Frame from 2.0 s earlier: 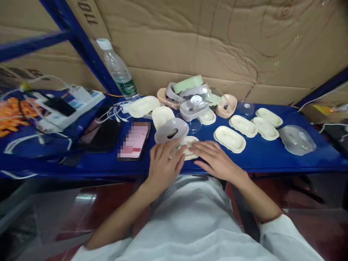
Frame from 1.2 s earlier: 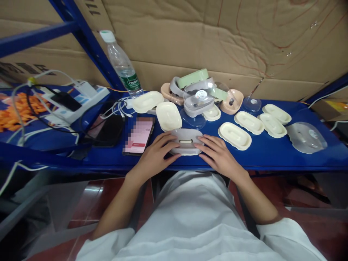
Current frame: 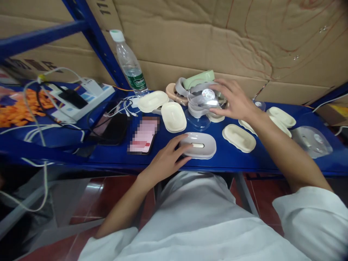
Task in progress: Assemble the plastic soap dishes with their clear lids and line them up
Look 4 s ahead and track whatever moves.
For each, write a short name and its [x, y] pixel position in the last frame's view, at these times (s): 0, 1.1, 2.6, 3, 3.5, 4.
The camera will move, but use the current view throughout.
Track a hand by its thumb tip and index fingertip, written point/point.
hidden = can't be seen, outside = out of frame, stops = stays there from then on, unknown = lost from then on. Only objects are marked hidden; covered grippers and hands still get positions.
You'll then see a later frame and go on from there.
gray slotted soap dish insert: [198, 145] [197, 147] [290, 152] stops
clear soap dish lid: [207, 96] [197, 143] [292, 149] stops
cream soap dish base: [239, 138] [239, 138] [223, 140] [215, 141] [204, 154] [205, 152]
cream soap dish base: [174, 117] [174, 117] [182, 138] [174, 132] stops
left hand: [188, 157]/[194, 147] [188, 156]/[188, 138] [184, 147]/[186, 145] [195, 158]/[203, 148] [198, 165]/[200, 162] [197, 163]/[197, 162]
right hand: [210, 112]/[209, 89] [204, 160]/[197, 139] [228, 156]/[221, 148] [218, 163]/[212, 149] [207, 135]/[205, 129] [213, 117]/[204, 109]

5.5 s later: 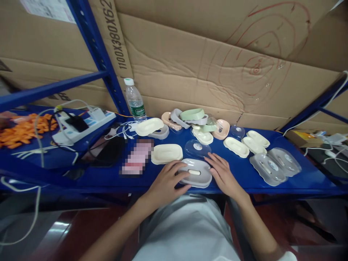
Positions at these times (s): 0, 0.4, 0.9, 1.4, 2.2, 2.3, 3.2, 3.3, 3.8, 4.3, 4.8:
gray slotted soap dish insert: [268, 170] [268, 170] [268, 170] [268, 170] [268, 170] [267, 165] [273, 163] stops
clear soap dish lid: [269, 167] [269, 167] [269, 167] [269, 167] [269, 167] [268, 163] [274, 161] stops
gray slotted soap dish insert: [195, 173] [196, 171] [196, 169] [194, 168] [194, 166] [195, 166] [197, 172] [196, 171] [288, 154] stops
clear soap dish lid: [197, 149] [197, 149] [209, 150] [194, 165] [194, 164] [195, 164] [197, 169] [197, 169] [289, 151] stops
cream soap dish base: [166, 154] [166, 154] [166, 154] [166, 154] [166, 154] [166, 154] [166, 154] [166, 154] [166, 154] [167, 152] [178, 157]
left hand: [189, 183]/[190, 177] [188, 182]/[190, 176] [189, 181]/[191, 168] [188, 179]/[188, 160] [187, 179]/[186, 161] [187, 178]/[186, 162] [188, 184]/[190, 165] [187, 183]/[189, 163] [185, 179]/[191, 166] [169, 162]/[173, 155] [180, 177]/[187, 170]
right hand: [210, 169]/[204, 158] [211, 165]/[206, 156] [215, 162]/[216, 155] [204, 180]/[200, 166] [242, 162]/[245, 150] [252, 163]/[259, 154] [206, 191]/[203, 170] [199, 191]/[193, 174] [281, 160]/[295, 151] [288, 154]/[298, 148] [230, 154]/[231, 144]

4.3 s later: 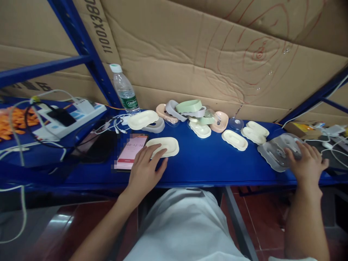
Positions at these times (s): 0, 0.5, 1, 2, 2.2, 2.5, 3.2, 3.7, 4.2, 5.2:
cream soap dish base: [163, 147] [174, 153] [178, 154] [177, 155] [176, 159] [177, 163] hidden hidden hidden hidden
gray slotted soap dish insert: [156, 126] [156, 126] [156, 126] [171, 131] [179, 146] [177, 150] [179, 153] [181, 153] [181, 155] [190, 164]
clear soap dish lid: hidden [198, 127] [198, 127] [198, 127] [198, 127] [198, 127] [198, 127] [198, 130] [184, 144] [187, 161]
left hand: [164, 158]/[168, 151] [176, 173]/[183, 165] [173, 166]/[176, 155] [170, 164]/[170, 149] [171, 164]/[164, 142] [172, 164]/[171, 149] [172, 164]/[171, 154] [172, 165]/[173, 155] [172, 165]/[169, 148] [176, 169]/[173, 147]
right hand: [287, 148]/[298, 142] [228, 149]/[230, 138] [182, 140]/[176, 135] [179, 137]/[178, 135] [192, 154]/[186, 149] [189, 161]/[182, 156] [203, 152]/[199, 140] [193, 136]/[193, 125] [194, 144]/[185, 135] [195, 181]/[188, 156]

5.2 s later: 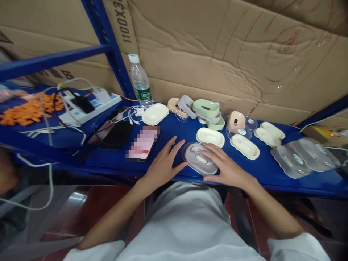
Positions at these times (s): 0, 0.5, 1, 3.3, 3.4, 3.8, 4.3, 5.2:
gray slotted soap dish insert: [314, 155] [314, 155] [314, 155] [314, 155] [314, 155] [314, 155] [314, 155] [310, 149]
clear soap dish lid: [315, 153] [315, 153] [315, 153] [315, 153] [315, 153] [315, 153] [315, 153] [311, 147]
gray slotted soap dish insert: [201, 160] [199, 155] [198, 153] hidden outside [335, 175] [331, 170] [331, 166]
clear soap dish lid: [200, 157] [199, 152] [198, 150] hidden outside [336, 173] [332, 168] [333, 164]
left hand: [186, 163]/[184, 142] [186, 165]/[190, 147] [186, 164]/[189, 145] [186, 166]/[190, 150] [187, 166]/[190, 153] [187, 166]/[189, 157] stops
right hand: [205, 178]/[200, 152] [203, 169]/[203, 151] [204, 168]/[202, 149] unknown

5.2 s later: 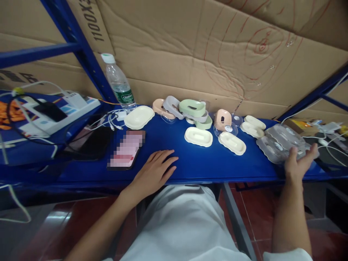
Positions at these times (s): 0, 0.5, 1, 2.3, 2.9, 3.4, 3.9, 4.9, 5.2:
cream soap dish base: [198, 137] [188, 138] [179, 151] [173, 157] hidden hidden hidden hidden hidden
green slotted soap dish insert: [192, 108] [192, 108] [190, 108] [170, 145] [171, 146] [171, 146] [171, 146] [176, 154] [175, 155]
clear soap dish lid: [226, 130] [226, 130] [226, 130] [226, 130] [222, 131] [225, 132] [224, 132] [177, 150] [177, 150]
left hand: [174, 168]/[178, 160] [174, 167]/[178, 152] [173, 167]/[175, 159] [166, 157]/[167, 146] [168, 160]/[169, 150] [168, 161]/[169, 150] [169, 161]/[169, 150] [171, 163]/[171, 145] [171, 163]/[172, 146]

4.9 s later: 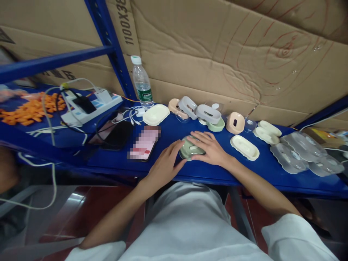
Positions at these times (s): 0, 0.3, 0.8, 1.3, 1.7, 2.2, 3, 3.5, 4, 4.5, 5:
green slotted soap dish insert: [192, 150] [191, 151] [192, 151] [196, 153] [200, 155] [220, 163] [263, 142] stops
clear soap dish lid: [192, 146] [192, 147] [193, 148] [197, 150] [200, 152] [220, 160] [264, 139] stops
cream soap dish base: [245, 147] [245, 147] [245, 147] [245, 147] [234, 144] [205, 140] [205, 140] [201, 144] hidden hidden hidden
gray slotted soap dish insert: [208, 113] [208, 113] [208, 113] [208, 113] [208, 113] [208, 113] [208, 113] [202, 135] [195, 148] [194, 149] [192, 151]
clear soap dish lid: [213, 106] [213, 106] [213, 106] [213, 106] [213, 106] [213, 106] [213, 106] [213, 106] [214, 108] [210, 115] [192, 147]
left hand: [184, 159]/[185, 141] [184, 159]/[186, 143] [186, 161]/[186, 143] [187, 161]/[185, 145] [188, 165]/[188, 149] [189, 169]/[192, 148] [188, 168]/[191, 156] [188, 167]/[193, 152] [188, 166]/[192, 155] [186, 164]/[190, 155] [184, 160]/[184, 142]
right hand: [190, 159]/[186, 138] [188, 161]/[184, 140] [188, 163]/[184, 141] [200, 160]/[196, 138] [230, 154]/[226, 145] [216, 178]/[211, 160] [209, 121]/[208, 115] [209, 147]/[205, 139] [216, 112]/[213, 104] [212, 116]/[212, 114] [195, 161]/[188, 149]

